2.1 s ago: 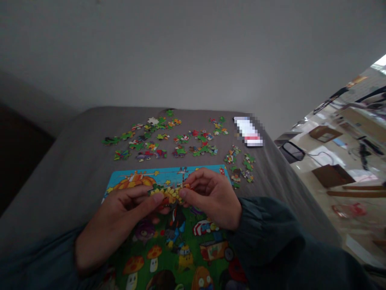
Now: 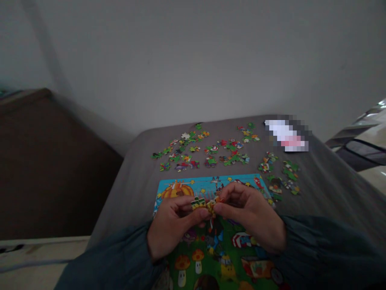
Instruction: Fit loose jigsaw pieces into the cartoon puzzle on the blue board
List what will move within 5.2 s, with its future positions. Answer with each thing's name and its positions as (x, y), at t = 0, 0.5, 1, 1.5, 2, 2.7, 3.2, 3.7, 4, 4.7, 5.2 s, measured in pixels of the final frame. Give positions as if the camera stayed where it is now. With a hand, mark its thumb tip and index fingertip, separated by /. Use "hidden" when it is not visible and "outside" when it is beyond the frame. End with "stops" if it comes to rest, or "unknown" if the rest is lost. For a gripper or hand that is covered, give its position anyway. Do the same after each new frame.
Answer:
yellow and green sunflower jigsaw piece: (200, 204) (193, 202) (193, 200) (196, 203) (191, 195) (196, 200) (201, 205) (200, 202) (204, 194) (204, 194) (202, 208)
yellow and orange sunflower jigsaw piece: (213, 204) (211, 203) (212, 201) (211, 201) (211, 198) (215, 200) (217, 205) (215, 198) (222, 190) (223, 189) (219, 203)
left hand: (211, 211)/(210, 212) (208, 207)/(201, 212) (207, 204)/(200, 210) (199, 193)/(202, 203) (204, 201)/(199, 200) (208, 208)/(200, 205) (215, 216)/(210, 210) (210, 206)/(206, 207) (193, 197)/(193, 193) (204, 200)/(200, 189) (201, 204)/(197, 197)
right hand: (210, 212)/(221, 203) (210, 219)/(219, 200) (214, 199)/(221, 190) (210, 213)/(218, 198) (215, 200)/(219, 191) (217, 195)/(223, 191) (211, 200)/(220, 194) (210, 209)/(213, 189) (218, 193)/(221, 180) (221, 192)/(222, 178) (217, 209)/(218, 192)

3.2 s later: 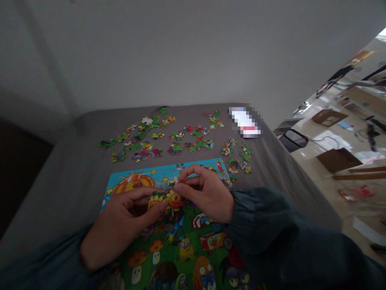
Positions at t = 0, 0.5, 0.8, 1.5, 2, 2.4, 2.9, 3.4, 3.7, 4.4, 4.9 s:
yellow and green sunflower jigsaw piece: (158, 198) (157, 194) (161, 185) (162, 186) (160, 201) (162, 206) (162, 214) (162, 214) (164, 203) (162, 199) (162, 199)
yellow and orange sunflower jigsaw piece: (174, 195) (173, 189) (181, 179) (181, 178) (178, 192) (177, 197) (175, 205) (174, 204) (174, 199) (174, 196) (175, 194)
left hand: (172, 207)/(168, 202) (168, 198)/(164, 199) (150, 190)/(150, 186) (161, 192)/(160, 181) (157, 197)/(156, 189) (159, 191)/(163, 184) (166, 193)/(165, 194) (167, 196)/(163, 196) (172, 209)/(167, 192) (173, 204)/(166, 179) (172, 203)/(161, 180)
right hand: (166, 191)/(180, 184) (165, 201)/(174, 179) (173, 183)/(182, 168) (177, 181)/(183, 167) (175, 200)/(179, 182) (174, 206)/(176, 188) (171, 219)/(170, 196) (170, 221)/(170, 194) (167, 216)/(174, 199) (165, 213)/(175, 198) (167, 209)/(177, 193)

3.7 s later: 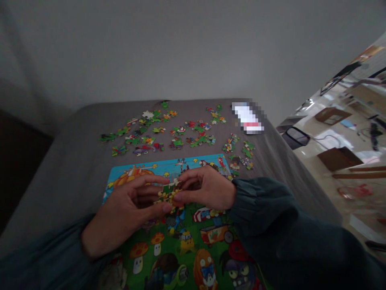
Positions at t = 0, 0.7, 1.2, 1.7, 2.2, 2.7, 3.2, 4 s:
yellow and green sunflower jigsaw piece: (165, 197) (163, 193) (163, 192) (160, 193) (163, 194) (159, 175) (163, 181) (156, 195)
yellow and orange sunflower jigsaw piece: (176, 193) (175, 190) (176, 188) (176, 187) (179, 189) (182, 171) (177, 181) (173, 189)
left hand: (173, 203)/(168, 186) (174, 198)/(167, 173) (173, 197)/(162, 174) (173, 195)/(160, 172) (174, 197)/(167, 177) (163, 183)/(156, 173) (166, 192)/(163, 182) (168, 195)/(166, 187)
right hand: (168, 209)/(176, 193) (167, 206)/(176, 192) (169, 202)/(178, 187) (166, 198)/(179, 189) (166, 203)/(179, 193) (178, 180)/(176, 173) (173, 188)/(177, 180) (174, 191)/(170, 188)

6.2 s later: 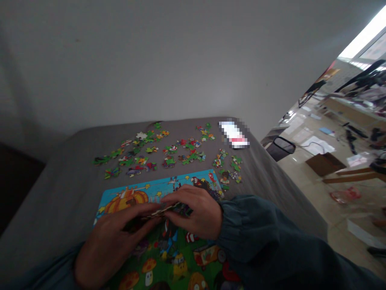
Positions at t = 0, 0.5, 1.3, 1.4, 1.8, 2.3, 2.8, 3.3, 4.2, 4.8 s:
yellow and green sunflower jigsaw piece: (153, 214) (152, 214) (152, 214) (151, 215) (149, 219) (146, 224) (143, 209) (139, 212) (145, 209) (148, 213)
left hand: (160, 219)/(163, 210) (163, 218)/(165, 210) (162, 220)/(163, 209) (162, 219)/(163, 208) (157, 224)/(157, 202) (141, 231)/(148, 225) (150, 213)/(149, 211) (153, 215)/(145, 221) (154, 214)/(148, 229) (155, 219)/(155, 223)
right hand: (165, 213)/(159, 204) (165, 211)/(160, 205) (166, 211)/(159, 205) (166, 210)/(160, 204) (168, 208)/(163, 199) (168, 209)/(164, 199) (169, 206)/(165, 194) (169, 206)/(167, 193) (169, 204)/(166, 192) (167, 207)/(165, 192)

